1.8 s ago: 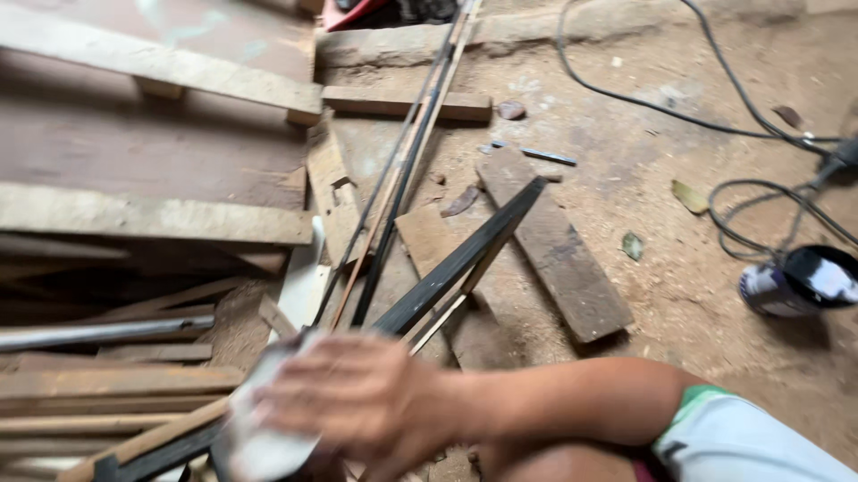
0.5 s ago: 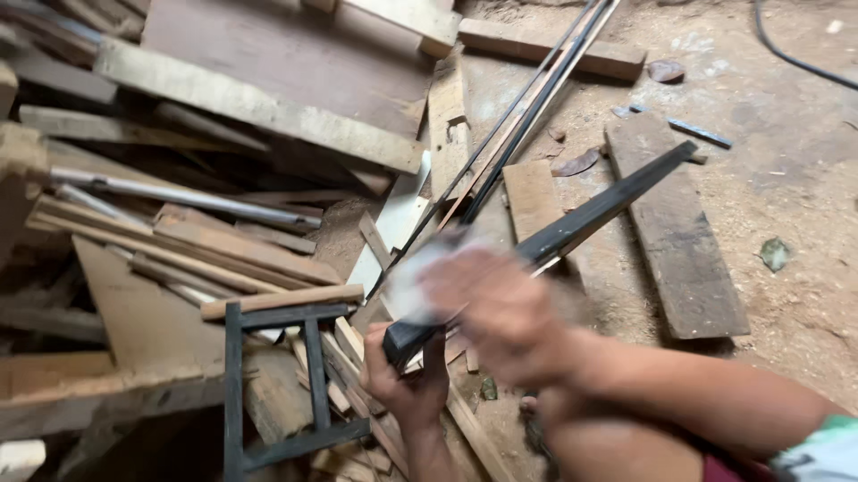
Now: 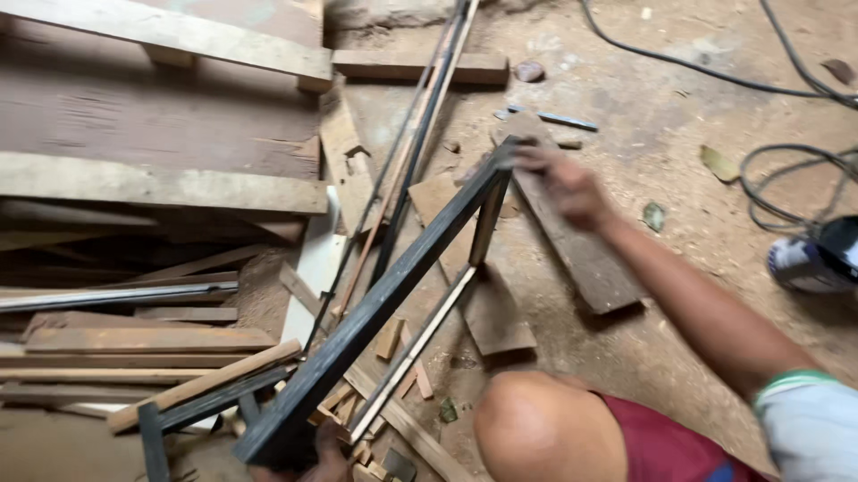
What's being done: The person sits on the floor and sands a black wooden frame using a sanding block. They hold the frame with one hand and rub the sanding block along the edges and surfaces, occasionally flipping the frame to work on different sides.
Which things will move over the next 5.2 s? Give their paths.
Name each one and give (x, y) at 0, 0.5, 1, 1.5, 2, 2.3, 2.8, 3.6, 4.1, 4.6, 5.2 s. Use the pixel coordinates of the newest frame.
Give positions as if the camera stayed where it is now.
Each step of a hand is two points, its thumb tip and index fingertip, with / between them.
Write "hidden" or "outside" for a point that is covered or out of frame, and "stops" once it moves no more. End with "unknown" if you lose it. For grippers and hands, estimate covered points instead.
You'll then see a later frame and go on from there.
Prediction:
black rectangular wooden frame: (395, 315) (374, 289) (504, 235) (511, 242) (514, 235) (508, 233) (509, 235) (508, 249) (508, 253) (506, 251) (516, 249)
maroon and white sandpaper: (523, 145) (687, 226) (690, 198) (518, 314) (537, 294) (536, 296) (506, 338) (622, 217) (626, 209) (650, 204) (741, 257)
left hand: (333, 425)/(289, 422) (264, 407)/(262, 394) (389, 281)/(399, 283) (399, 265)/(410, 277) (445, 322)/(432, 316) (449, 310)/(437, 306) (452, 310)/(444, 309) (446, 328)/(436, 323) (439, 333)/(440, 338) (436, 330)/(411, 321) (578, 316)/(574, 272)
right hand: (528, 185)/(519, 176) (724, 232)/(702, 217) (692, 209)/(686, 203) (530, 338)/(519, 324) (547, 327)/(531, 306) (559, 319)/(534, 305) (535, 357)/(505, 343) (616, 253)/(603, 243) (626, 240)/(610, 212) (664, 220)/(640, 207) (773, 259)/(757, 261)

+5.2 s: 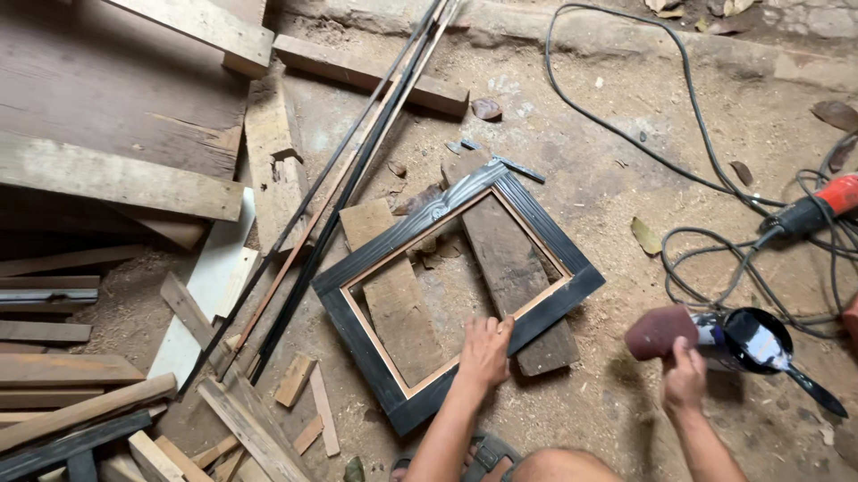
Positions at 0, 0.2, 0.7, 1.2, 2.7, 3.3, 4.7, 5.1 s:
black rectangular wooden frame: (456, 292) (476, 276) (473, 256) (460, 258) (460, 258) (459, 255) (482, 275) (480, 273)
maroon and white sandpaper: (661, 332) (666, 328) (542, 345) (583, 316) (586, 303) (624, 276) (439, 389) (548, 321)
left hand: (509, 373)/(511, 326) (499, 366)/(510, 335) (436, 320)/(437, 317) (434, 329)/(432, 315) (454, 338)/(432, 309) (464, 346)/(439, 311) (403, 335)/(403, 300) (414, 334)/(398, 298)
right hand: (688, 339)/(673, 338) (693, 339)/(681, 331) (549, 377)/(536, 353) (572, 352)/(556, 330) (576, 343)/(560, 314) (625, 304)/(618, 277) (442, 424)/(420, 406) (544, 353)/(527, 329)

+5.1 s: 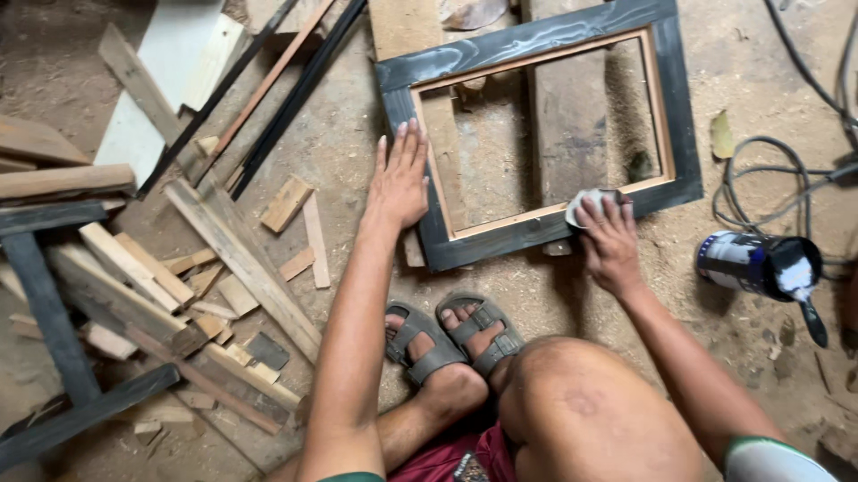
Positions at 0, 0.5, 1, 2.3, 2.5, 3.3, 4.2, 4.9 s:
black rectangular wooden frame: (542, 134) (541, 135) (538, 133) (563, 129) (563, 129) (487, 125) (458, 118) (457, 123)
maroon and white sandpaper: (594, 209) (652, 193) (687, 195) (431, 254) (527, 225) (636, 272) (522, 269) (625, 132)
left hand: (437, 188)/(428, 140) (449, 221)/(419, 148) (476, 233)/(472, 181) (477, 353)/(461, 324) (485, 347)/(482, 324) (444, 223)/(452, 208) (471, 229)/(448, 196) (474, 231)/(451, 199)
right hand: (575, 241)/(568, 212) (623, 230)/(618, 198) (639, 226)/(647, 190) (434, 294)/(413, 273) (538, 262)/(515, 238) (642, 289)/(638, 262) (555, 282)/(518, 284) (599, 189)/(569, 162)

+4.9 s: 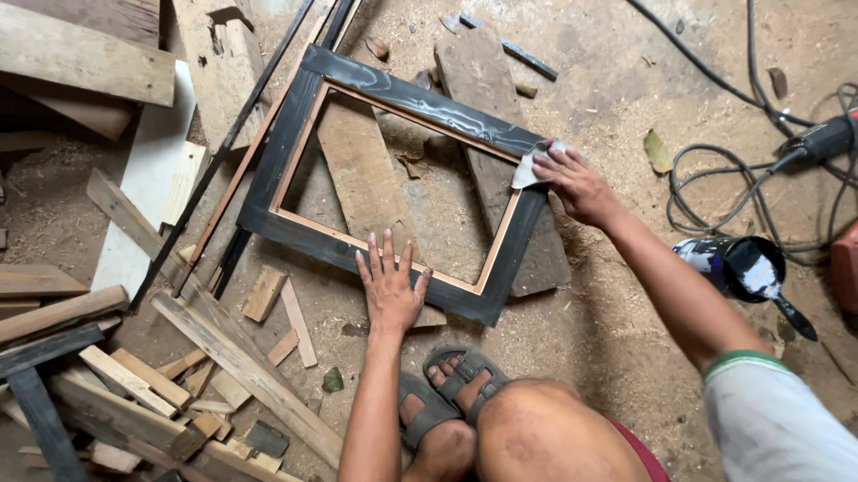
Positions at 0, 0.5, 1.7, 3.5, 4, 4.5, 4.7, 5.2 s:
black rectangular wooden frame: (398, 183) (405, 183) (383, 106) (131, 170) stops
maroon and white sandpaper: (539, 165) (546, 289) (605, 304) hidden (536, 271) (653, 280) (660, 287) (665, 257)
black H-shaped wooden frame: (34, 415) (34, 415) (34, 415) (39, 442) (4, 412) outside (74, 264) (400, 124)
left hand: (434, 276)/(410, 250) (426, 278)/(402, 234) (318, 187)/(310, 175) outside outside outside (49, 478)/outside (417, 202)/(377, 174)
right hand: (531, 218)/(500, 199) (568, 295)/(556, 289) (689, 288)/(639, 309) unknown

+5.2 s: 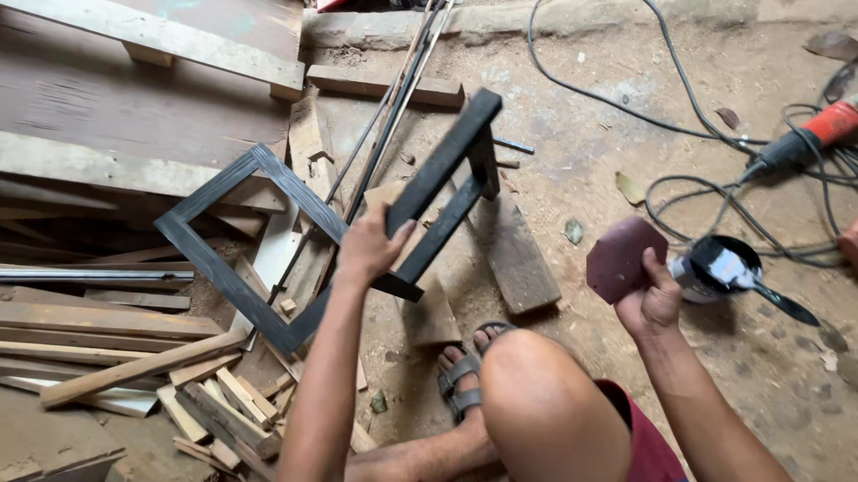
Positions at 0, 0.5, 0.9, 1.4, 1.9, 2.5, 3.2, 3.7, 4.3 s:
maroon and white sandpaper: (625, 258) (447, 135) (420, 198) (441, 163) (490, 115) (408, 226) (480, 103) (421, 206) (420, 185)
black H-shaped wooden frame: (436, 208) (368, 216) (411, 202) (424, 201) (441, 216) (449, 216) (433, 222) (427, 201) (440, 215)
left hand: (418, 234)/(397, 223) (393, 310)/(331, 294) (434, 267)/(414, 262) (435, 275)/(426, 271) (440, 280)/(428, 271) (428, 286)/(402, 275) (432, 286)/(414, 277) (438, 283)/(420, 276) (413, 285)/(389, 277)
right hand: (646, 258)/(642, 241) (455, 163)/(443, 154) (434, 227)/(411, 219) (462, 181)/(445, 179) (501, 138)/(483, 135) (432, 236)/(396, 248) (483, 119)/(466, 108) (441, 228)/(419, 229) (442, 208)/(417, 208)

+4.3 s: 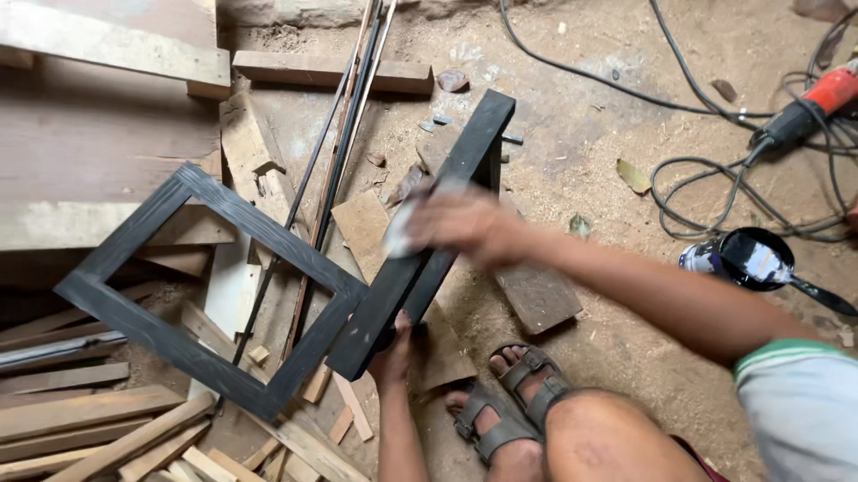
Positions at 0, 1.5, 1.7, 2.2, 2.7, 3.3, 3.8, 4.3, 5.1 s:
maroon and white sandpaper: (413, 224) (486, 116) (450, 106) (276, 252) (532, 234) (465, 333) (465, 336) (476, 324) (543, 239)
black H-shaped wooden frame: (429, 241) (439, 239) (418, 248) (360, 265) (435, 249) (436, 238) (440, 244) stops
left hand: (403, 320)/(373, 315) (413, 232)/(410, 260) (390, 262)/(401, 282) (337, 357)/(382, 350) (390, 301)/(426, 306) (435, 287)/(400, 279) (447, 299)/(402, 283) (457, 311)/(404, 283) (455, 315)/(402, 288)
right hand: (448, 251)/(412, 252) (476, 165)/(461, 139) (445, 168)/(440, 124) (286, 306)/(268, 254) (543, 260)/(532, 238) (464, 366)/(446, 354) (468, 371)/(449, 359) (484, 357)/(461, 343) (541, 262)/(526, 246)

